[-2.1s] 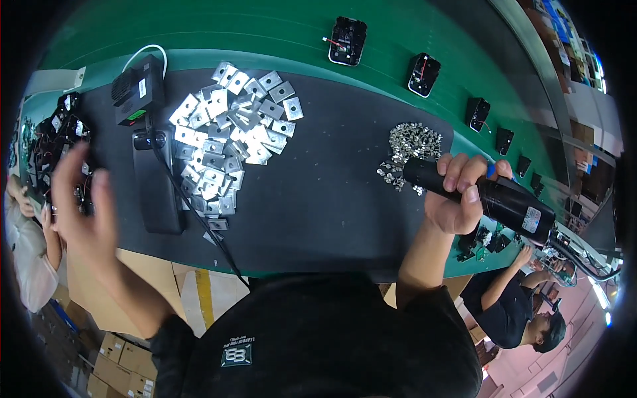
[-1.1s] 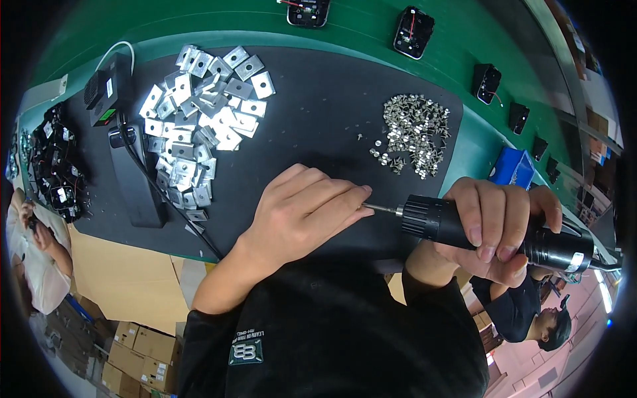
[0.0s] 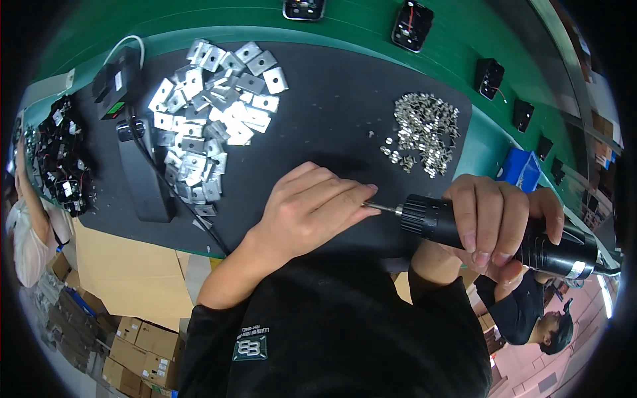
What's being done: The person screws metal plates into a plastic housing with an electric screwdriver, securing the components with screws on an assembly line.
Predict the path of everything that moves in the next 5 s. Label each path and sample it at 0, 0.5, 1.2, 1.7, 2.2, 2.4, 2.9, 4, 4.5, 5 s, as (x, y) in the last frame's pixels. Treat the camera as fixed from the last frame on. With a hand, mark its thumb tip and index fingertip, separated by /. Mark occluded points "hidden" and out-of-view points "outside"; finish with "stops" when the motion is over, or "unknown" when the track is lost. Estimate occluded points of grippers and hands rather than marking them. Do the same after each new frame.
black electric screwdriver: (498, 235) (489, 232) (496, 229) (498, 217) (497, 220) (503, 228) (496, 246) (470, 220) (524, 251) (477, 225)
black plastic housing: (304, 7) (304, 7) (304, 7) (304, 7) (274, 3) (309, 127) (330, 176) (343, 177) (345, 168) (74, 152)
square metal plate: hidden (240, 117) (260, 27) outside outside (296, 41) (338, 167) (346, 169) (345, 161) (78, 136)
small silver screw: (365, 203) (352, 206) (371, 205) (385, 199) (382, 204) (390, 202) (368, 199) hidden hidden hidden
left hand: (369, 215)/(365, 192) (246, 126)/(233, 116) (257, 36)/(242, 25) outside outside (302, 114)/(305, 90) (337, 200)/(337, 140) (344, 199)/(352, 144) (345, 195)/(354, 137) (105, 152)/(59, 131)
right hand: (502, 294)/(554, 246) (476, 264)/(521, 216) (468, 262)/(502, 216) (465, 248)/(495, 205) (462, 247)/(492, 200) (480, 259)/(506, 218) (493, 289)/(559, 226) (439, 245)/(495, 216) (524, 292)/(597, 247) (443, 236)/(478, 185)

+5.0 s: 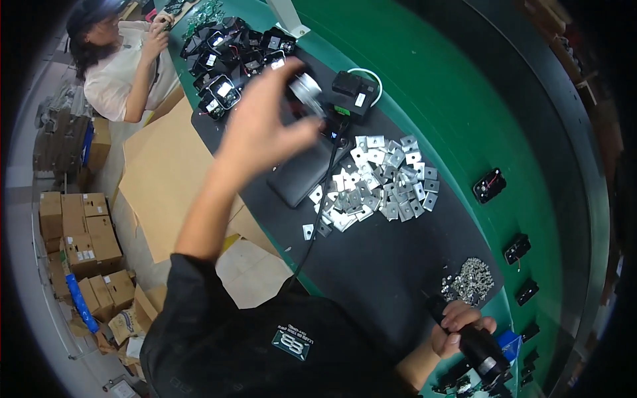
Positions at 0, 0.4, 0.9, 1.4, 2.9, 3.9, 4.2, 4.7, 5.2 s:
black electric screwdriver: (472, 341) (463, 345) (466, 350) (460, 353) (466, 341) (505, 308) (501, 312) (486, 343) (482, 343)
black plastic housing: (304, 95) (240, 40) hidden hidden hidden hidden hidden hidden hidden
black plastic housing: (489, 186) (489, 186) (489, 186) (480, 173) (420, 250) (408, 258) stops
square metal plate: hidden hidden hidden hidden hidden (351, 201) (353, 204) (399, 253) (409, 252)
small silver screw: hidden hidden hidden hidden hidden (447, 260) (449, 260) (439, 291) (437, 298)
left hand: (310, 121)/(298, 64) (249, 51)/(237, 27) (438, 154)/(455, 124) (462, 189)/(487, 157) (405, 278)/(411, 260) (327, 205)/(346, 188) (334, 207)/(348, 193) (389, 250)/(397, 243) (401, 257)/(422, 242)
right hand: (450, 338)/(483, 320) (437, 343)/(474, 324) (447, 338)/(472, 327) (442, 342)/(463, 333) (464, 338)/(489, 325) (500, 300)/(528, 284) (494, 306)/(525, 288) (482, 352)/(507, 333) (468, 352)/(492, 332)

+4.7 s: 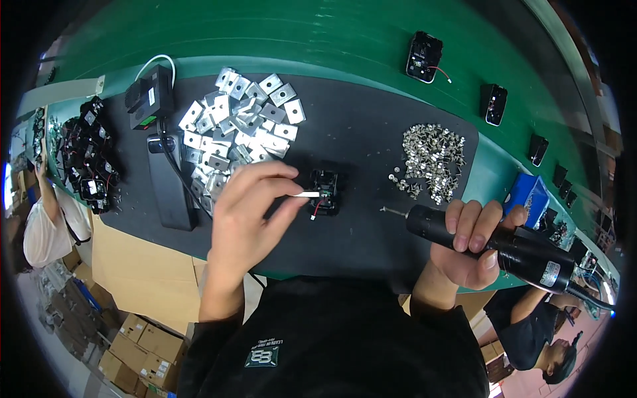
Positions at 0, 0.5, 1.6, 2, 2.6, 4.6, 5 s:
black electric screwdriver: (493, 244) (488, 244) (503, 261) (488, 302) (484, 293) (440, 239) (499, 271)
black plastic housing: (324, 192) (324, 192) (326, 181) (336, 178) (336, 178) (336, 187) (277, 185)
square metal plate: (308, 194) (324, 181) (333, 175) (336, 173) (336, 173) hidden (271, 177)
small silver screw: (383, 209) (384, 222) (386, 228) (370, 257) (364, 257) hidden hidden
left hand: (296, 199)/(292, 189) (323, 190)/(326, 162) (321, 200)/(322, 161) (370, 264)/(362, 235) (365, 261)/(362, 239) (347, 208)/(348, 157) (299, 211)/(270, 147)
right hand: (492, 264)/(519, 213) (473, 267)/(496, 219) (502, 285)/(530, 233) (497, 352)/(547, 308) (492, 340)/(539, 294) (407, 262)/(459, 238) (491, 301)/(559, 249)

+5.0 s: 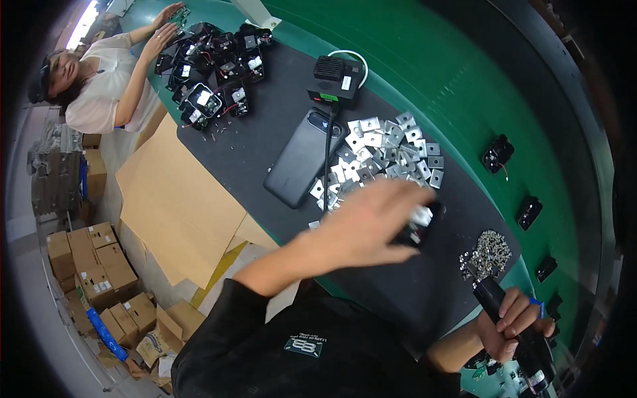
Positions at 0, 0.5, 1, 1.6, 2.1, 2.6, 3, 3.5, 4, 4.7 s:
black electric screwdriver: (516, 333) (505, 313) (522, 314) (522, 317) (516, 307) (516, 328) (519, 341) (515, 351) (509, 346) (498, 321)
black plastic housing: (418, 223) (195, 73) hidden hidden hidden hidden hidden hidden hidden hidden
black plastic housing: (497, 153) (497, 153) (497, 153) (497, 153) (497, 153) (497, 153) (497, 153) (497, 153) (497, 153) (475, 123)
square metal plate: (422, 215) (196, 69) hidden hidden hidden hidden hidden hidden hidden hidden
small silver screw: hidden hidden hidden hidden hidden (466, 270) (466, 289) (455, 301) (444, 311) (418, 303)
left hand: (406, 248)/(428, 195) (207, 76)/(181, 58) (198, 77)/(178, 61) (405, 269)/(419, 250) (426, 277)/(433, 264) (452, 278)/(457, 265) (455, 293)/(461, 286) (441, 302)/(453, 300) (429, 314)/(446, 307) (462, 147)/(483, 108)
right hand: (505, 352)/(552, 327) (490, 316)/(528, 287) (518, 313)/(551, 298) (518, 322)/(551, 307) (513, 303)/(542, 288) (511, 340)/(544, 323) (525, 364)/(553, 345) (517, 382)/(548, 360) (503, 379)/(540, 354) (494, 340)/(516, 307)

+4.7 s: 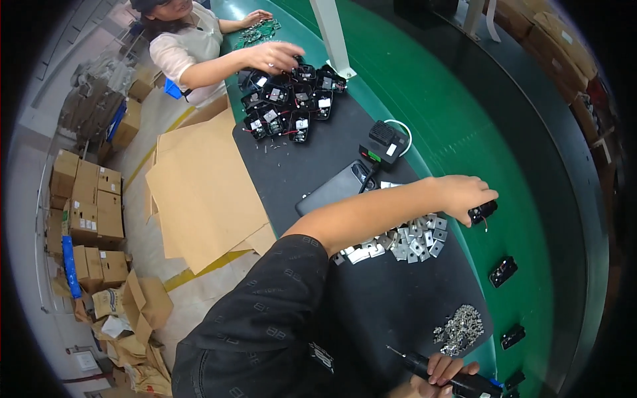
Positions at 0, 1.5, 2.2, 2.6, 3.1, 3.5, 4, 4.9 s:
black electric screwdriver: (456, 379) (441, 384) (442, 389) (440, 390) (442, 387) (459, 385) (470, 356) (467, 351)
black plastic housing: (482, 210) (409, 300) (409, 300) (409, 300) (405, 301) (403, 306) (406, 308) (412, 309)
square metal plate: hidden (373, 230) (398, 303) (405, 299) (406, 297) (405, 303) (408, 306) hidden
small silver screw: (388, 346) (395, 345) (405, 353) (401, 353) (397, 348) (416, 336) (434, 306) hidden
left hand: (465, 228)/(492, 198) (364, 231)/(372, 226) (394, 301)/(402, 297) (401, 299)/(414, 290) (399, 298)/(415, 287) (386, 318)/(423, 294) (395, 322)/(427, 294) (400, 324)/(431, 298)
right hand: (448, 394)/(475, 370) (418, 394)/(446, 378) (415, 397)/(443, 384) (414, 397)/(439, 383) outside/(449, 385) outside/(488, 387) (459, 366)/(493, 357) (444, 348)/(476, 352)

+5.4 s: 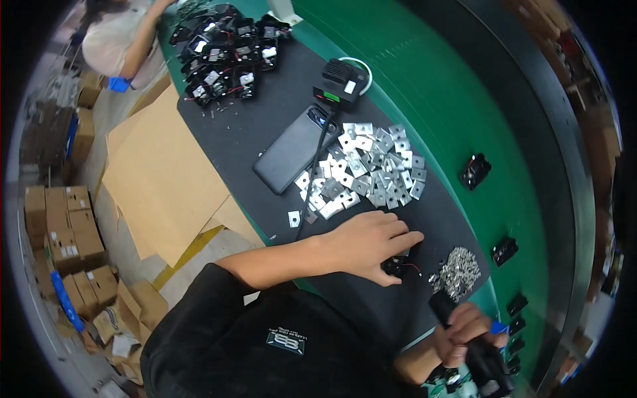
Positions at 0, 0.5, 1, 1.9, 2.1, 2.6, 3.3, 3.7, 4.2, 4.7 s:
black electric screwdriver: (474, 346) (461, 323) (488, 329) (491, 332) (491, 333) (473, 339) (441, 347) (442, 355) stops
black plastic housing: (397, 259) (231, 16) hidden hidden hidden hidden hidden hidden hidden hidden
black plastic housing: (475, 171) (475, 171) (475, 171) (475, 171) (441, 143) (405, 247) (412, 242) stops
square metal plate: hidden hidden hidden hidden hidden hidden (357, 128) (424, 208) (418, 243) (419, 237)
small silver screw: hidden hidden hidden hidden hidden (419, 288) (398, 302) stops
left hand: (395, 277)/(419, 237) (242, 23)/outside (242, 35)/(252, 10) (446, 162)/(485, 122) (446, 168)/(474, 133) (399, 261)/(440, 226) (351, 132)/(354, 119) (416, 212)/(417, 198) (411, 244)/(418, 237) (414, 237)/(429, 223)
right hand: (454, 352)/(502, 336) (433, 319)/(473, 299) (482, 338)/(515, 322) (479, 329)/(504, 317) (480, 333)/(503, 321) (461, 344)/(488, 332) (410, 352)/(441, 338) (406, 362)/(439, 352) (404, 362)/(432, 354) (405, 359)/(434, 352)

